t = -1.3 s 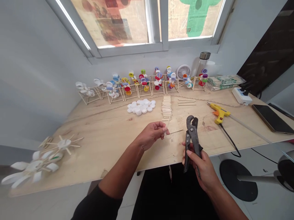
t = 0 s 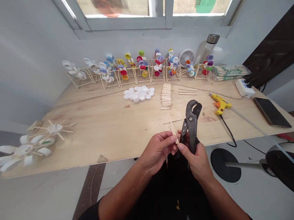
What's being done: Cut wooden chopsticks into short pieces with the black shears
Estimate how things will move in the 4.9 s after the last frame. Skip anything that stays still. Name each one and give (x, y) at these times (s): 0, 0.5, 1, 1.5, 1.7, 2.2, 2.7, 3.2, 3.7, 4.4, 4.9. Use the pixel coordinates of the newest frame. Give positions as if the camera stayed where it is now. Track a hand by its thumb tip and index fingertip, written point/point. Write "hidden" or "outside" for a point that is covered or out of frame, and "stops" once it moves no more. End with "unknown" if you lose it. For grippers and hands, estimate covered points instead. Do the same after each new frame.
black shears: (191, 126) (192, 126) (190, 138) (185, 147) (185, 149) (183, 147) (180, 146) (180, 146) (180, 147) (180, 148) (179, 150)
short wooden stick piece: (174, 134) (173, 134) (168, 131) (167, 132) (170, 132) (173, 133) (172, 132) (170, 132) (170, 132) (171, 133) hidden
thin wooden chopstick: (173, 128) (172, 127) (169, 122) (170, 125) (174, 127) (179, 129) (177, 129) (176, 130) (175, 130) (176, 132) (176, 133)
left hand: (178, 136)/(178, 139) (177, 135)/(178, 139) (172, 135)/(169, 138) (167, 135)/(167, 139) (168, 136)/(168, 141) (168, 135)/(166, 141) (166, 135)/(165, 140) (168, 137)/(166, 139) (167, 137)/(165, 139) (166, 133)/(165, 139) (167, 139)/(169, 140)
right hand: (179, 143)/(179, 132) (180, 141)/(179, 132) (183, 157)/(181, 146) (182, 165)/(181, 161) (182, 167)/(182, 166) (180, 165)/(179, 164) (179, 163)/(178, 164) (178, 163)/(177, 165) (178, 164)/(177, 165) (177, 164)/(176, 157) (176, 165)/(175, 160)

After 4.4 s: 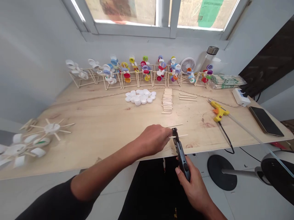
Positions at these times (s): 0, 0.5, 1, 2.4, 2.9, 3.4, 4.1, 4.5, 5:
black shears: (181, 153) (179, 155) (179, 156) (175, 154) (175, 155) (176, 156) (176, 159) (176, 162) (177, 162)
thin wooden chopstick: (179, 136) (178, 139) (177, 139) (174, 137) (172, 140) (176, 140) (175, 142) (177, 145) (177, 146)
left hand: (168, 137)/(166, 143) (168, 143)/(170, 145) (168, 144)/(170, 146) (164, 140)/(167, 144) (161, 138)/(162, 140) (167, 143)/(167, 145) (163, 146)/(164, 150) (167, 149)/(165, 154) (166, 150)/(165, 156)
right hand: (178, 169)/(176, 162) (176, 170)/(175, 166) (176, 171)/(175, 169) (169, 167)/(170, 170) (170, 170)/(169, 167) (171, 174)/(170, 171) (174, 177)/(173, 167) (179, 179)/(177, 161) (180, 177)/(179, 159)

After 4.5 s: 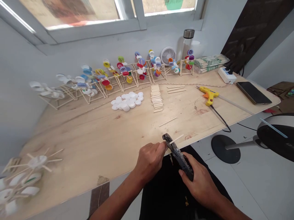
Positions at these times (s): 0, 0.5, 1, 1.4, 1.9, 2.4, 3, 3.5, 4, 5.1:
thin wooden chopstick: (175, 140) (174, 142) (176, 146) (178, 147) (177, 145) (175, 143) (173, 140) stops
left hand: (165, 147)/(165, 152) (164, 149)/(165, 154) (166, 156)/(167, 165) (167, 157)/(168, 165) (167, 154)/(169, 162) (167, 150)/(170, 158) (166, 146)/(168, 152) (166, 145)/(166, 148) (165, 144)/(165, 141) (161, 147)/(164, 144)
right hand: (184, 171)/(179, 155) (184, 170)/(180, 153) (185, 172)/(180, 155) (184, 174)/(179, 156) (183, 171)/(178, 156) (183, 171)/(179, 162) (180, 169)/(180, 168) (178, 166)/(180, 167) (179, 165)/(180, 167) (178, 172)/(176, 168)

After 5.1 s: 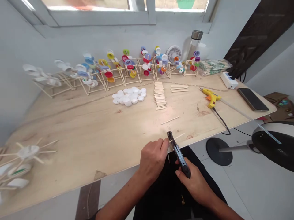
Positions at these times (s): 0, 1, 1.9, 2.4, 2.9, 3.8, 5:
black shears: (179, 153) (184, 159) (181, 157) (181, 155) (181, 152) stops
thin wooden chopstick: (176, 138) (187, 144) (182, 142) (179, 140) (177, 137) stops
left hand: (164, 145)/(167, 141) (177, 152)/(179, 161) (175, 148)/(176, 155) (173, 145)/(175, 153) (170, 143)/(168, 148) (166, 142)/(166, 148) (166, 146)/(166, 150)
right hand: (179, 171)/(177, 167) (190, 174)/(185, 163) (187, 171)/(185, 168) (184, 169)/(185, 171) (182, 168)/(184, 171) (176, 162)/(177, 166) (179, 161)/(180, 167)

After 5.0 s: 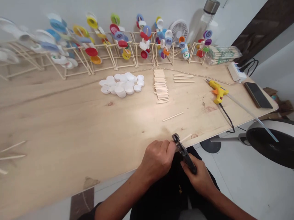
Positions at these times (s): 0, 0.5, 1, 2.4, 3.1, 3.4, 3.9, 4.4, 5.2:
black shears: (184, 153) (183, 155) (177, 154) (175, 154) (182, 158) (185, 158) (183, 157) (179, 153) (178, 152)
thin wooden chopstick: (183, 141) (182, 141) (176, 141) (174, 142) (184, 145) (185, 144) (185, 144) (179, 141) (176, 139)
left hand: (171, 148)/(171, 153) (170, 148)/(171, 152) (166, 148)/(166, 155) (168, 149)/(168, 160) (174, 155)/(173, 163) (172, 154)/(173, 159) (176, 154)/(174, 159) (172, 149)/(170, 154) (164, 148)/(165, 152)
right hand: (183, 163)/(185, 169) (179, 161)/(178, 164) (175, 164)/(177, 173) (173, 175)/(176, 178) (184, 180)/(184, 180) (186, 180)/(187, 180) (186, 174)/(188, 178) (182, 169)/(183, 173) (177, 162)/(182, 173)

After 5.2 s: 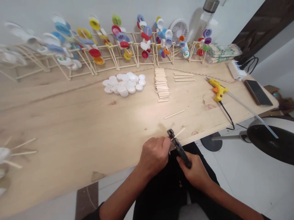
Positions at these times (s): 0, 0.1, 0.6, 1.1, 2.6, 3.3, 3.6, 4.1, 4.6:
black shears: (179, 148) (179, 147) (178, 146) (174, 149) (220, 151) (223, 119) (225, 121) (224, 121) (223, 121)
thin wooden chopstick: (174, 114) (174, 114) (174, 114) (174, 114) (175, 115) (192, 141) (191, 139) stops
left hand: (165, 144)/(167, 148) (165, 144)/(166, 148) (170, 146)/(169, 149) (168, 148)/(167, 154) (173, 119)/(171, 119) (200, 144)/(195, 151) (197, 141)/(198, 151) (197, 139)/(199, 151) (196, 140)/(198, 153)
right hand: (178, 158)/(183, 167) (178, 157)/(182, 166) (178, 158)/(182, 166) (176, 162)/(182, 167) (209, 159)/(206, 157) (203, 131)/(200, 130) (203, 131)/(202, 130) (202, 131)/(201, 130) (201, 131)/(200, 130)

